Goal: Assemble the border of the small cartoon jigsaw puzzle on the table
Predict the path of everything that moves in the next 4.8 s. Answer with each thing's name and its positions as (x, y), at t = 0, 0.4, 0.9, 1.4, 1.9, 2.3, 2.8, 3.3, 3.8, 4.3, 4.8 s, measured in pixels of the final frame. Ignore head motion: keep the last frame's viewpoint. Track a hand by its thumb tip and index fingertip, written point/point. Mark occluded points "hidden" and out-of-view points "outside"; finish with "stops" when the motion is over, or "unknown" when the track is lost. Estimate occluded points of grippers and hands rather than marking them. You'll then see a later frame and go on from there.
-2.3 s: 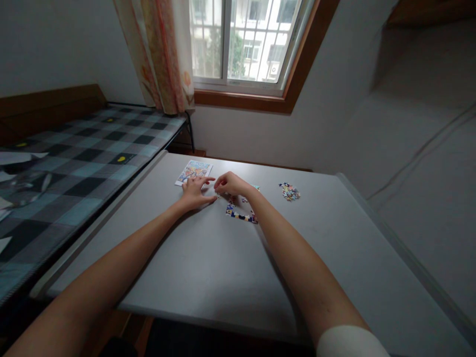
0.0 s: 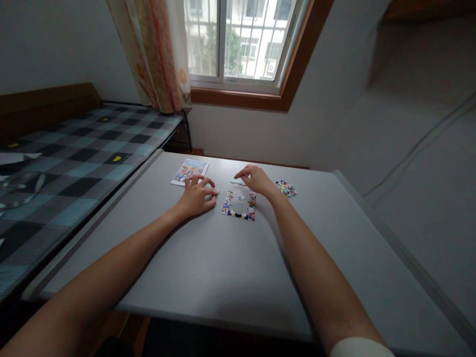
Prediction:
small multicolored puzzle edge section: (217, 193) (217, 193) (217, 193) (217, 193) (221, 191) (219, 188) (232, 189) (232, 189) (232, 188) (232, 189) (232, 192)
left hand: (215, 198)/(218, 197) (215, 197)/(218, 192) (220, 199)/(214, 192) (216, 195)/(211, 194) (217, 195)/(213, 193) (219, 194)/(213, 186) (229, 208)/(231, 197) stops
right hand: (243, 176)/(233, 179) (243, 178)/(235, 180) (243, 179)/(236, 181) (240, 182)/(234, 182) (223, 188)/(221, 189) (222, 186)/(220, 186) (232, 183)/(227, 183) (232, 182)/(228, 183) (233, 188)/(231, 185) (233, 189)/(231, 186) (245, 197)/(245, 195)

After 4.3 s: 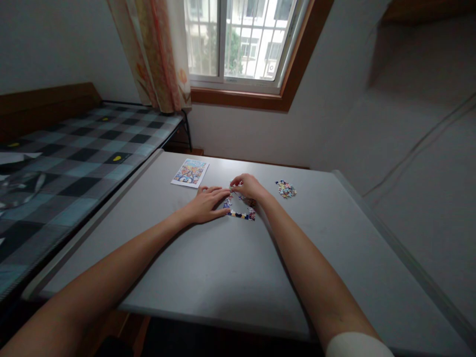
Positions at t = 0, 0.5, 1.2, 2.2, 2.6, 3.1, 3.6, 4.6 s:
small pale patterned puzzle piece: (242, 198) (242, 198) (238, 195) (231, 187) stops
right hand: (232, 189)/(230, 186) (244, 198)/(244, 195) (242, 198)/(241, 197) (235, 186)/(232, 186) (235, 186)/(230, 185) (236, 186)/(229, 185) (234, 187)/(228, 188) (236, 189)/(229, 189)

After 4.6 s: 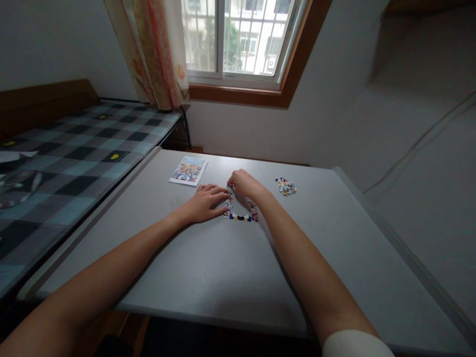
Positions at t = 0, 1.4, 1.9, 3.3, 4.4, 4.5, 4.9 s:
left hand: (228, 210)/(232, 200) (227, 209)/(231, 200) (227, 209)/(231, 199) (236, 192)/(234, 186) (234, 192)/(235, 182) (233, 191)/(235, 181) (231, 201)/(236, 186)
right hand: (235, 186)/(227, 187) (238, 182)/(231, 184) (234, 182)/(229, 181) (258, 189)/(249, 185) (255, 190)/(249, 187) (254, 190)/(249, 186) (250, 195)/(247, 190)

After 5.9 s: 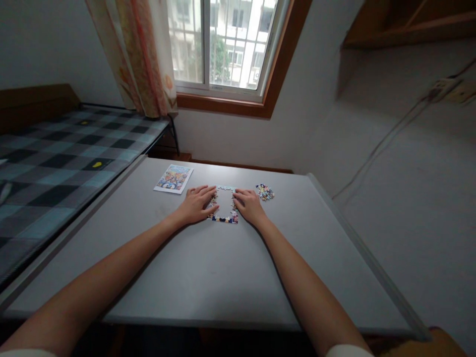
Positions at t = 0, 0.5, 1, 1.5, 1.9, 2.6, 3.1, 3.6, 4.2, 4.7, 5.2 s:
left hand: (217, 207)/(218, 193) (218, 213)/(218, 191) (219, 217)/(221, 195) (218, 213)/(221, 195) stops
right hand: (235, 200)/(231, 196) (253, 189)/(248, 184) (283, 191)/(280, 187) (279, 192)/(276, 189) (278, 193)/(275, 190) (262, 193)/(263, 188) (260, 194)/(262, 189) (261, 194)/(263, 189) (260, 197)/(264, 192) (264, 190)/(266, 186) (263, 185)/(265, 186)

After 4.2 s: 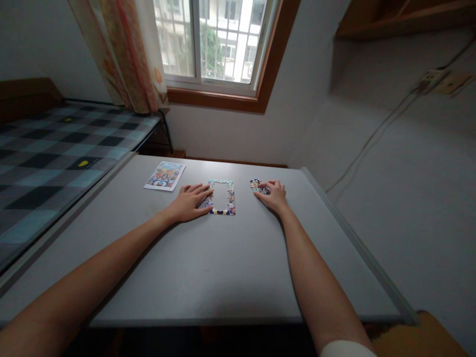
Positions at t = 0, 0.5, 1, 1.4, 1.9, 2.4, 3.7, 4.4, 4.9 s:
dark blue and white puzzle piece: hidden hidden hidden hidden hidden (260, 181) (230, 187) (228, 191) (219, 199)
right hand: (255, 192)/(258, 187) (259, 184)/(260, 180) (258, 180)/(260, 181) (258, 181)/(260, 182) (257, 181)/(255, 179) (259, 179)/(260, 180) (232, 189)/(230, 186) (229, 191)/(227, 189) (221, 199)/(217, 198)

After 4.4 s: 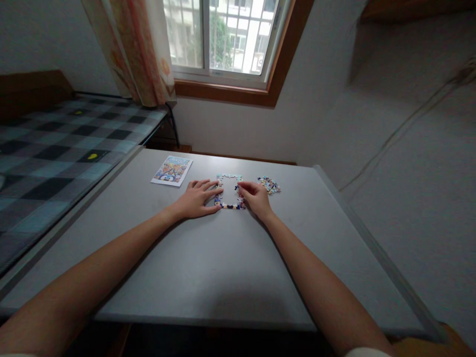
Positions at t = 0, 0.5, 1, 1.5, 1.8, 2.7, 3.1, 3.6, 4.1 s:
dark blue and white puzzle piece: (237, 187) (227, 196) (224, 200) (231, 193) (234, 195) (236, 191) (236, 191) (239, 189) (239, 187)
right hand: (238, 188)/(236, 185) (230, 196)/(226, 195) (225, 199)/(222, 199) (234, 192)/(228, 191) (237, 193)/(235, 193) (238, 190)/(237, 190) (239, 189)/(236, 189) (241, 188)/(237, 189) (239, 190)/(241, 189)

